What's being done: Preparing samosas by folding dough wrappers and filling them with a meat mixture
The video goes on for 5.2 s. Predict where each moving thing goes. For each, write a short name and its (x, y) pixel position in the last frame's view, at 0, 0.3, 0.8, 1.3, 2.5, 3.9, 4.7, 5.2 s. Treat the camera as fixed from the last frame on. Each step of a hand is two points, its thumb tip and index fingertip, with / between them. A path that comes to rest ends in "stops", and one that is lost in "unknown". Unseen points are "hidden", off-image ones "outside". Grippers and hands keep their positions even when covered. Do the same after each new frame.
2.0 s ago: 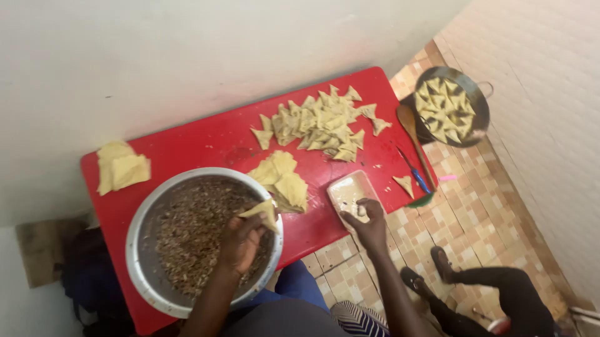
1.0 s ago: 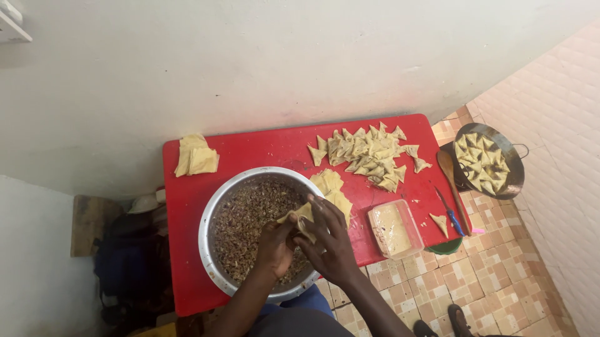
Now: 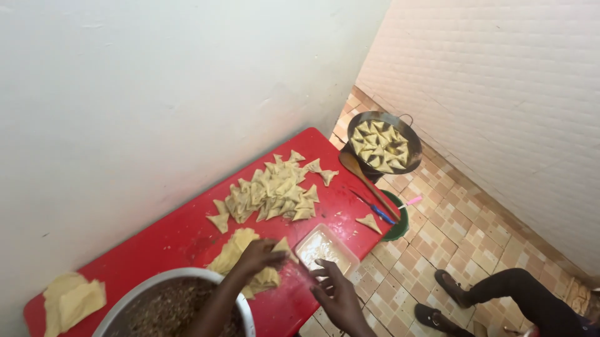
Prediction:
samosa dough wrapper: (284, 249) (308, 194) hidden hidden hidden hidden hidden hidden
samosa dough wrapper: hidden hidden hidden (255, 264) (195, 335) outside outside outside
left hand: (287, 254)/(287, 251) (307, 194)/(306, 188) (273, 227)/(261, 201) outside outside/(159, 336) outside outside outside
right hand: (312, 287)/(316, 260) (345, 279)/(343, 262) (345, 270)/(344, 254) (266, 282)/(253, 262) outside/(192, 332) outside outside outside

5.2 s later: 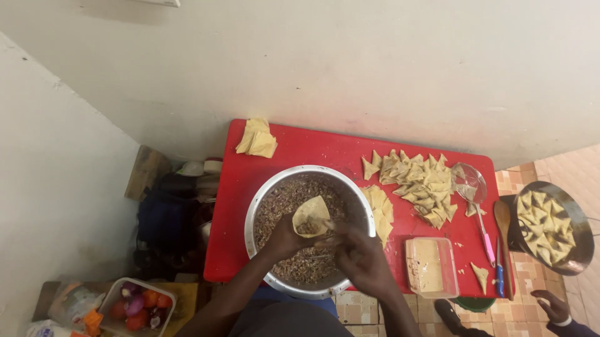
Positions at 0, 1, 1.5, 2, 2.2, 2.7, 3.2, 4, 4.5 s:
samosa dough wrapper: (311, 217) (329, 242) (363, 239) (392, 236) (390, 243) (385, 231) (414, 244) (429, 189) hidden
left hand: (325, 242)/(319, 221) (340, 240)/(342, 243) (362, 237)/(363, 231) (397, 241)/(400, 235) (391, 249)/(395, 236) (374, 228)/(377, 225) (423, 258)/(417, 256) (434, 198)/(436, 186) (375, 234)/(378, 227)
right hand: (339, 251)/(329, 228) (342, 248)/(338, 229) (422, 261)/(421, 253) (425, 284)/(419, 283) (460, 282)/(457, 271) (382, 248)/(391, 238) (415, 259)/(425, 250) (395, 244)/(403, 228) (418, 204)/(420, 195)

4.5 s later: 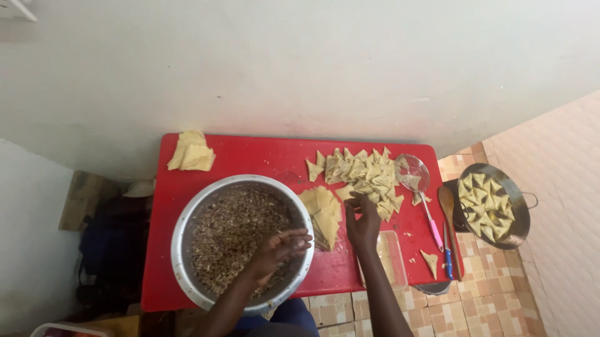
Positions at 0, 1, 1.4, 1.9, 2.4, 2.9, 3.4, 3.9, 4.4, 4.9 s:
samosa dough wrapper: (326, 223) (269, 235) (264, 259) (239, 246) (226, 243) (248, 239) (252, 253) (252, 241) (251, 246) (256, 257)
metal spoon: hidden (252, 279) hidden hidden hidden (243, 245) (241, 256) (239, 267) (236, 278) hidden
left hand: (303, 242)/(310, 233) (257, 247)/(249, 228) (264, 293)/(265, 243) (230, 274)/(224, 238) (216, 270)/(206, 234) (244, 260)/(237, 227) (245, 279)/(245, 234) (252, 268)/(250, 248) (253, 262)/(251, 263) (262, 284)/(280, 254)
right hand: (349, 204)/(350, 195) (256, 248)/(261, 240) (249, 240)/(250, 229) (258, 271)/(265, 272) (266, 283)/(267, 281) (260, 254)/(258, 252) (242, 257)/(252, 231) (267, 267)/(248, 247) (236, 260)/(233, 246) (255, 267)/(249, 252)

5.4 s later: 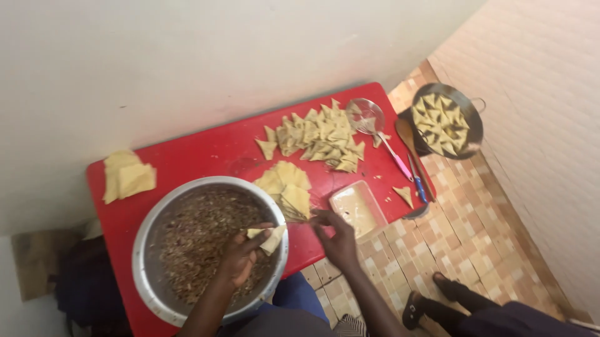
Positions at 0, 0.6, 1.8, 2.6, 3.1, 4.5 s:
samosa dough wrapper: (268, 238) (282, 221) (237, 247) (261, 243) (320, 201) hidden
samosa dough wrapper: (296, 200) (296, 200) (296, 200) hidden hidden (274, 213)
left hand: (268, 233)/(270, 226) (285, 225)/(284, 215) (238, 243)/(244, 239) (264, 243)/(260, 231) (326, 201)/(322, 202) (264, 231)/(267, 206)
right hand: (312, 224)/(312, 214) (365, 229)/(356, 229) (234, 280)/(248, 265) (276, 238)/(281, 222) (340, 231)/(349, 206) (293, 202)/(294, 190)

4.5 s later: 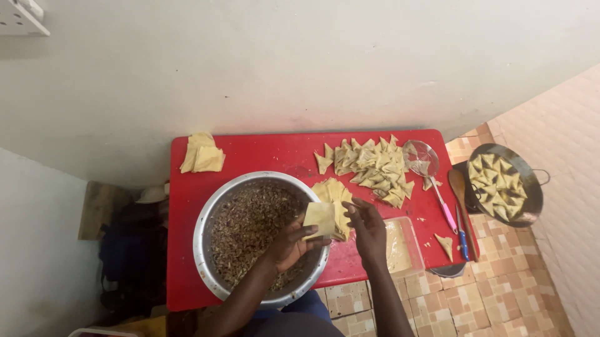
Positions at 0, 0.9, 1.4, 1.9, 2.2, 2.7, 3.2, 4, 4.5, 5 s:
samosa dough wrapper: (320, 220) (266, 234) (237, 238) (245, 236) (269, 236) (264, 245) (266, 235) (280, 249) (315, 247) (324, 231)
metal spoon: hidden (273, 259) (269, 253) (275, 255) (264, 239) hidden hidden hidden hidden hidden
left hand: (319, 226)/(323, 207) (271, 278)/(268, 252) (231, 264)/(220, 222) (238, 260)/(229, 222) (265, 262)/(252, 221) (262, 270)/(249, 226) (267, 254)/(267, 243) (291, 273)/(299, 252) (322, 237)/(323, 233) (343, 231)/(342, 216)
right hand: (351, 208)/(353, 198) (278, 217)/(276, 219) (290, 250)/(292, 250) (301, 253)/(299, 250) (285, 243)/(286, 245) (268, 257)/(269, 233) (281, 262)/(264, 235) (282, 254)/(274, 246) (365, 242)/(366, 232) (398, 267)/(390, 263)

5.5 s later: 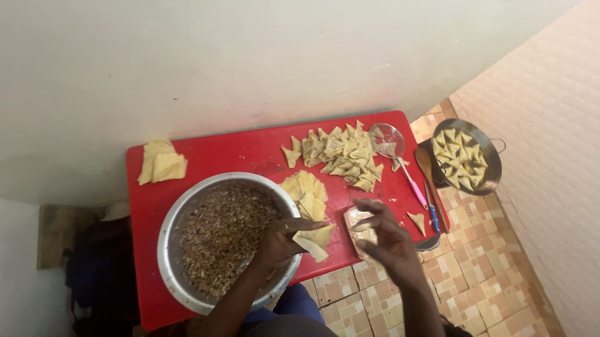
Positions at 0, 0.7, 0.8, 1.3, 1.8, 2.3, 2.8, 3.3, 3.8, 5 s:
samosa dough wrapper: (315, 240) (304, 232) (320, 230) (298, 145) hidden hidden hidden hidden hidden hidden
samosa dough wrapper: (312, 207) (312, 207) (312, 207) (312, 207) (315, 210) (294, 221) (262, 245) (219, 237) (183, 240) (238, 249)
metal spoon: hidden hidden hidden hidden (265, 251) (265, 251) (265, 251) (265, 251) (255, 260) hidden
left hand: (318, 245)/(321, 224) (318, 242)/(312, 222) (326, 230)/(323, 228) (317, 160)/(307, 151) (293, 206)/(292, 195) (293, 233)/(293, 210) (261, 249)/(256, 216) (235, 265)/(218, 217) (203, 259)/(184, 223) (243, 270)/(235, 229)
right hand: (357, 244)/(363, 232) (308, 241)/(320, 228) (326, 242)/(335, 228) (334, 220)/(335, 213) (327, 196)/(328, 186) (306, 216)/(308, 202) (262, 232)/(266, 214) (268, 221)/(276, 217) (264, 251)/(268, 252) (269, 245)/(269, 238)

